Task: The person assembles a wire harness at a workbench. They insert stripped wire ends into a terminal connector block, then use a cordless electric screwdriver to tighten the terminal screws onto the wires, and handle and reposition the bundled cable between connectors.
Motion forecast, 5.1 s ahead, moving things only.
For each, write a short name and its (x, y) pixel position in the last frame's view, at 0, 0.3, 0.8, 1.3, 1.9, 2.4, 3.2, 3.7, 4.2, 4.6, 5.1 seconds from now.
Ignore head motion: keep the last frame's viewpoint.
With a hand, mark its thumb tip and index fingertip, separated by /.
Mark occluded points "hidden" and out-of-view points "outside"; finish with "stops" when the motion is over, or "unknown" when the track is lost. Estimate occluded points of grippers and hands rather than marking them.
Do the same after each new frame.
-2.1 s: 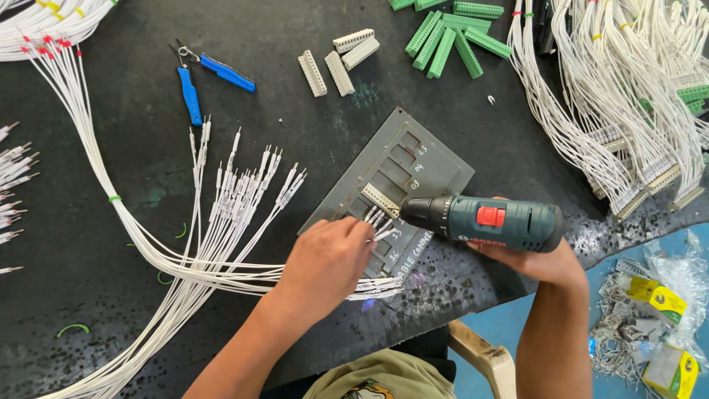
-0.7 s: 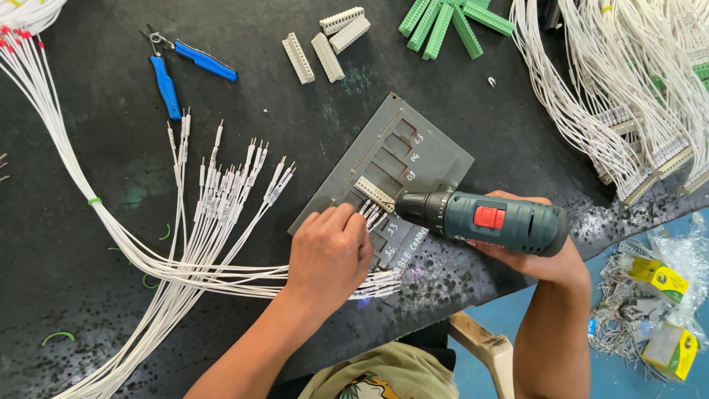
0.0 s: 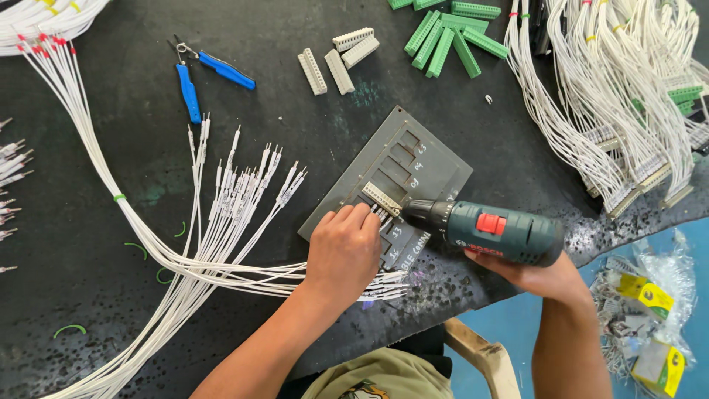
teal cordless screwdriver: (486, 229) (489, 230) (459, 208) (488, 218) (489, 219) (487, 222) (488, 223) (490, 227) (490, 229) stops
white wire bundle with red tips and green tie: (153, 248) (154, 248) (153, 241) (154, 256) (159, 252) (170, 248) (166, 245) (163, 248) (162, 247) (160, 248) (158, 255)
left hand: (374, 235)/(371, 237) (373, 237)/(371, 237) (375, 239)/(372, 236) (380, 269)/(373, 269) (383, 258)/(376, 256) (370, 221)/(368, 217) (367, 230)/(365, 230) (373, 239)/(370, 241) (375, 239)/(369, 246) (374, 244)/(375, 245) (378, 239)/(378, 230)
right hand: (475, 260)/(477, 238) (477, 263)/(478, 240) (506, 231)/(482, 204) (491, 254)/(478, 231) (480, 244)/(478, 220) (480, 250)/(479, 226) (483, 251)/(480, 226) (484, 253)/(479, 226) (482, 254)/(480, 225) (483, 255)/(481, 226) (478, 266)/(481, 245)

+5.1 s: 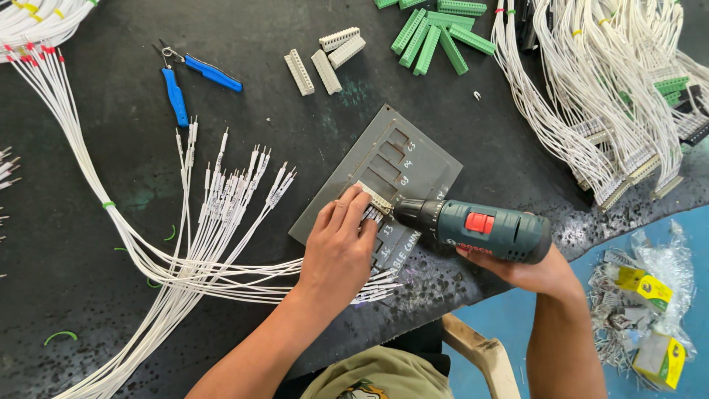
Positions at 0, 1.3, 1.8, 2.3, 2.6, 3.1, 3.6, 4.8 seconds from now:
teal cordless screwdriver: (476, 227) (459, 204) (479, 230) stops
left hand: (366, 235)/(365, 226) (366, 234)/(363, 227) (383, 284)/(373, 277) (356, 228)/(353, 223) (349, 225)/(344, 222) (348, 220)/(341, 226) (354, 223)/(347, 231) (354, 228)/(347, 235)
right hand: (467, 259)/(469, 239) (498, 226)/(469, 191) (475, 254)/(473, 237) (479, 253)/(471, 222) (478, 251)/(470, 225) (478, 251)/(471, 222) (475, 249)/(469, 222) (462, 260)/(464, 237)

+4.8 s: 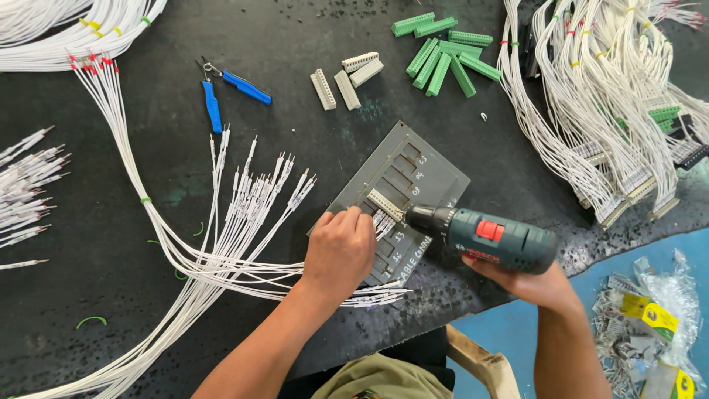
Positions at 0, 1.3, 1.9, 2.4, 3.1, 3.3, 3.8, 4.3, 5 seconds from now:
teal cordless screwdriver: (484, 235) (447, 198) (473, 222) (474, 223) (477, 225) (479, 224) (483, 224) (484, 224) (470, 216)
left hand: (369, 230)/(363, 236) (373, 231)/(370, 232) (405, 265)/(398, 256) (391, 236)/(388, 234) (382, 234)/(384, 227) (372, 222)/(369, 220) (359, 217)/(351, 220) stops
right hand: (470, 266)/(472, 244) (476, 225)/(478, 204) (468, 250)/(469, 230) (467, 250)/(470, 230) (467, 251)/(471, 232) (468, 250)/(473, 229) (470, 248)/(473, 229) (471, 249)/(474, 229) (459, 248)/(462, 226)

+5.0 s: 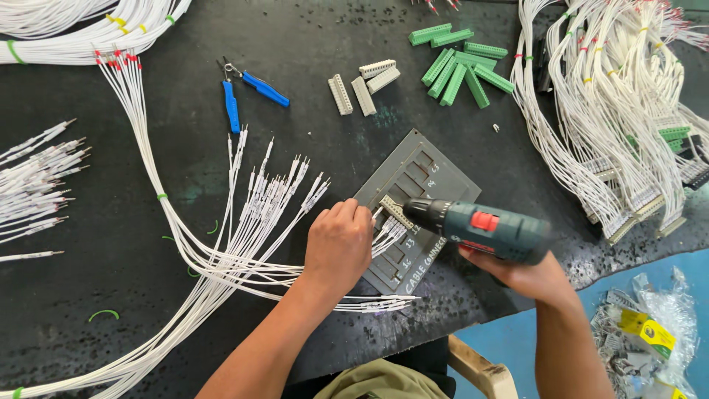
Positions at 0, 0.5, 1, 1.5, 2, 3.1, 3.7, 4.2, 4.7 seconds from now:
teal cordless screwdriver: (480, 227) (468, 223) (457, 209) (449, 196) (471, 221) (471, 227) stops
white wire bundle with red tips and green tie: (192, 246) (192, 243) (194, 237) (194, 238) (196, 250) (205, 242) stops
left hand: (372, 223)/(363, 228) (372, 222)/(363, 226) (374, 218)/(365, 222) (374, 220)/(367, 223) (411, 311)/(400, 297) (418, 267)/(412, 265) (399, 247)/(394, 245) (373, 223)/(369, 223) (365, 222)/(359, 225)
right hand: (467, 258)/(471, 237) (474, 250)/(471, 230) (486, 222)/(464, 181) (489, 212)/(455, 168) (464, 253)/(460, 236) (466, 252)/(464, 235) stops

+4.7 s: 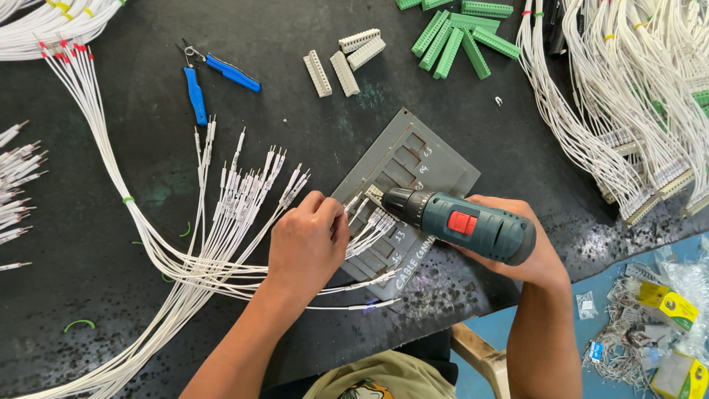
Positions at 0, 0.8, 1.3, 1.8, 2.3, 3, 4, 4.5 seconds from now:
teal cordless screwdriver: (461, 223) (459, 226) (456, 217) (454, 209) (432, 192) (457, 211) stops
white wire bundle with red tips and green tie: (164, 252) (161, 254) (153, 259) (154, 256) (156, 249) (155, 264) (159, 257) (159, 256)
left hand: (343, 218)/(336, 221) (346, 223)/(342, 228) (349, 232)/(366, 207) (353, 231)/(371, 202) (354, 229)/(369, 201) (354, 244)/(365, 223) (364, 240)/(358, 239) (354, 233)/(350, 234)
right hand: (456, 248)/(455, 225) (455, 250)/(456, 227) (447, 249)/(448, 229) (446, 243)/(447, 221) (462, 218)/(436, 183) (450, 246)/(443, 224) (453, 240)/(454, 216) (453, 242)/(453, 219)

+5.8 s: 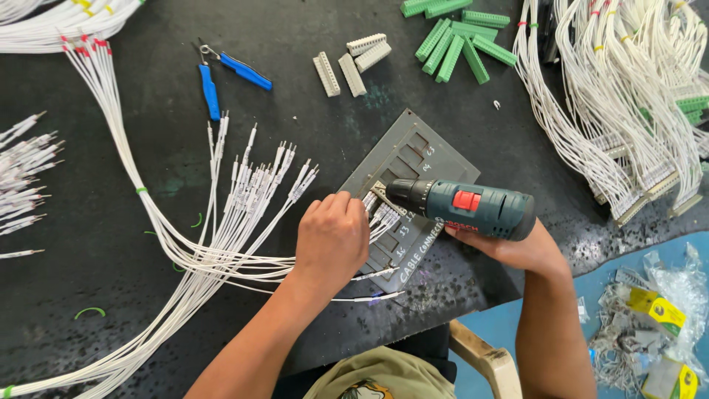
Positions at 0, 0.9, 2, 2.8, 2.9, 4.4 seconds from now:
teal cordless screwdriver: (463, 206) (461, 189) (475, 202) stops
left hand: (363, 215)/(356, 223) (363, 218)/(357, 219) (381, 266)/(373, 264) (362, 229)/(357, 230) (363, 227)/(356, 229) (363, 223)/(359, 224)
right hand: (455, 236)/(457, 217) (470, 222)/(460, 196) (468, 232)/(468, 211) stops

